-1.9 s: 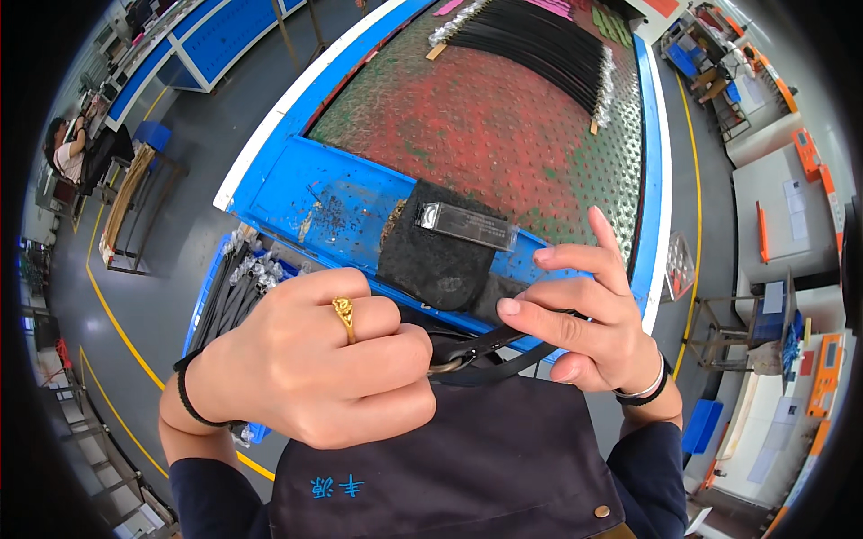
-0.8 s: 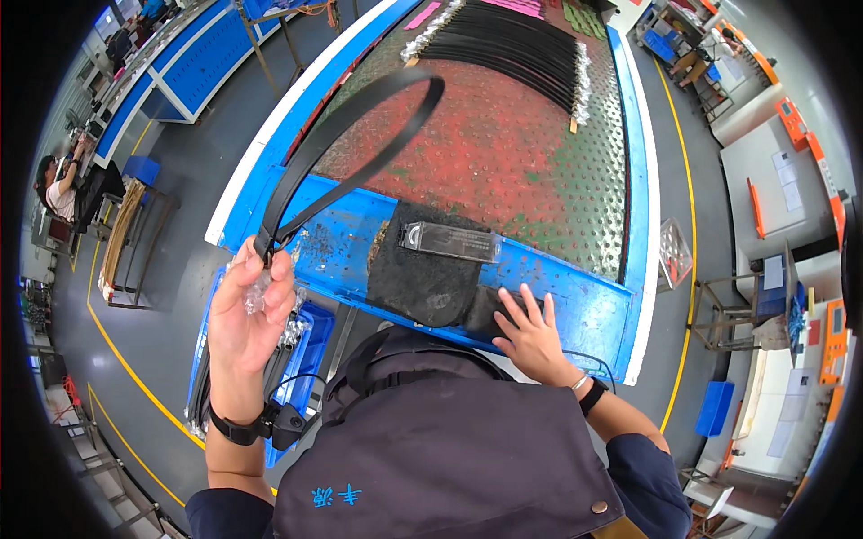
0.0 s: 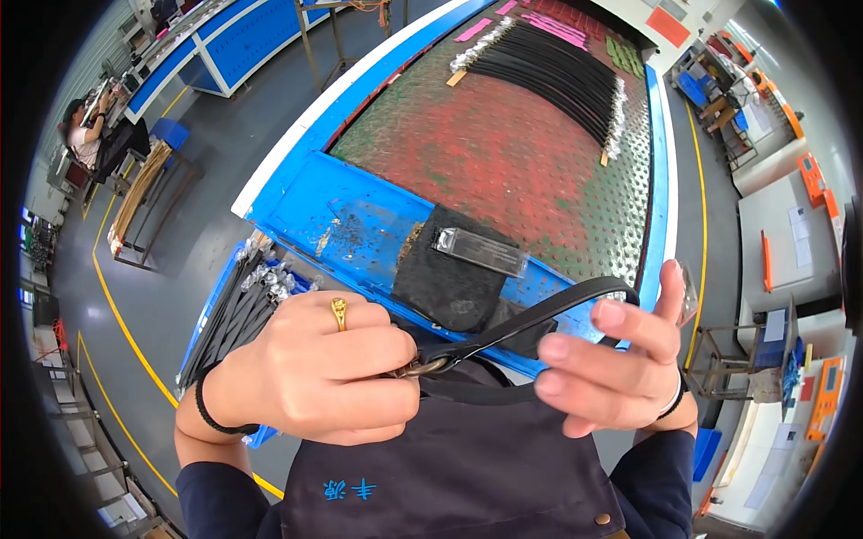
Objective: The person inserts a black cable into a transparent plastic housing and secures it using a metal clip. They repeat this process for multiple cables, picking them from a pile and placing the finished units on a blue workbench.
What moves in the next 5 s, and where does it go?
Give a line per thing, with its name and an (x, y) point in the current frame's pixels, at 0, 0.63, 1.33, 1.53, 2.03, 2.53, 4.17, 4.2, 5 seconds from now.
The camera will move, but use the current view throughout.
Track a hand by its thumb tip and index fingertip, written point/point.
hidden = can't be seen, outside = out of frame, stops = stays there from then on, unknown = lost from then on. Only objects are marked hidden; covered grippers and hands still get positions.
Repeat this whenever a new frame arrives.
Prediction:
black leather strap with metal clasps: (607, 286) (604, 300) (467, 133) (467, 107) (413, 70) (419, 70) (543, 156) (548, 158) (595, 129)
transparent plastic roller applicator box: (480, 251) (480, 251) (480, 251) (480, 251) (480, 251) (615, 227) (604, 325) stops
left hand: (384, 388)/(385, 385) (393, 393)/(395, 391) (295, 269)/(294, 262) (276, 251)/(275, 250) (257, 258)/(254, 248) (283, 256)/(288, 248) (405, 330)/(427, 317) (406, 329)/(426, 315) (413, 344)/(435, 332)
right hand: (563, 417)/(539, 375) (591, 435)/(572, 376) (555, 321)/(555, 300) (517, 346)/(520, 330) (507, 283)/(520, 249) (664, 256)/(656, 223) (682, 363)/(703, 250) (681, 365)/(703, 252) (690, 351)/(690, 233)

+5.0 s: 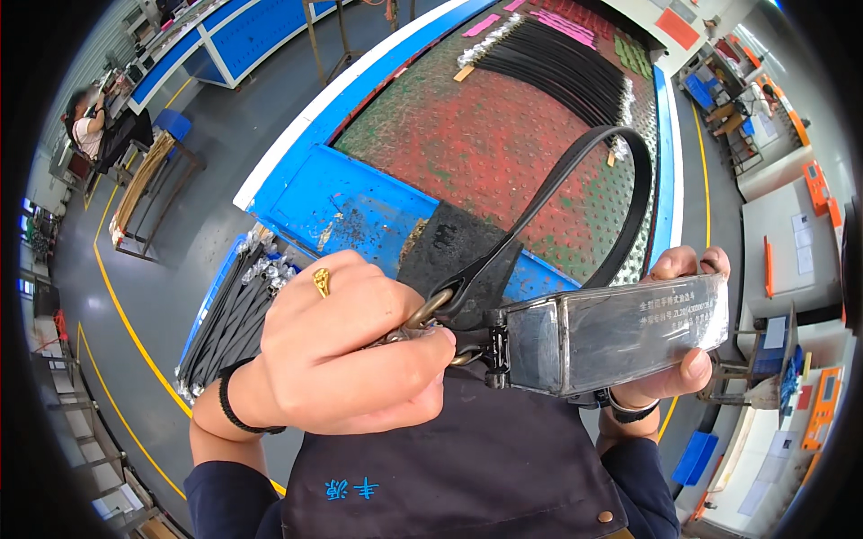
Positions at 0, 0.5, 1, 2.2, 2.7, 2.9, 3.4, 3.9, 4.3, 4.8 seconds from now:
black leather strap with metal clasps: (614, 131) (601, 129) (423, 143) (594, 33) (604, 36) (611, 38) (524, 157) (566, 202) (548, 157) (598, 160)
transparent plastic roller applicator box: (614, 333) (638, 334) (540, 239) (492, 241) stops
left hand: (417, 349)/(441, 340) (400, 342)/(425, 327) (280, 239)/(284, 247) (448, 345)/(464, 344) (446, 351)/(466, 358) (439, 331)/(461, 346) (405, 318)/(401, 311) (426, 345)/(430, 338) (402, 342)/(408, 333) (418, 354)/(430, 350)
right hand: (699, 363)/(701, 240) (721, 357)/(723, 257) (575, 251)/(582, 226) (506, 405)/(494, 357) (509, 407)/(492, 348) (555, 424)/(539, 364) (525, 347)/(525, 333) (509, 387)/(497, 349) (546, 356)/(542, 328) (580, 359)/(573, 329)

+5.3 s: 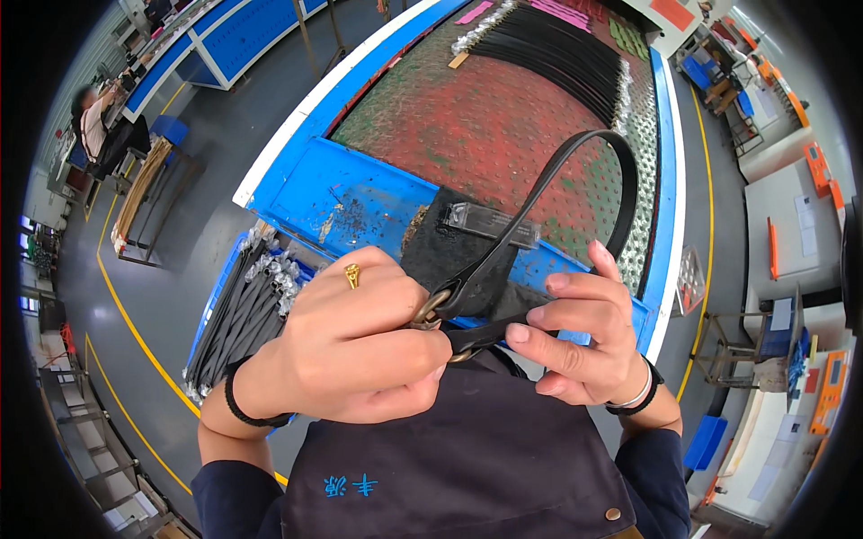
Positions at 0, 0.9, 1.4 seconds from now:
black leather strap with metal clasps: (607, 135) (519, 102) (510, 80)
left hand: (423, 349)/(428, 350) (375, 255)/(364, 248) (339, 166)/(331, 163)
right hand: (527, 392)/(504, 336) (533, 322)/(541, 298) (516, 320)/(522, 316)

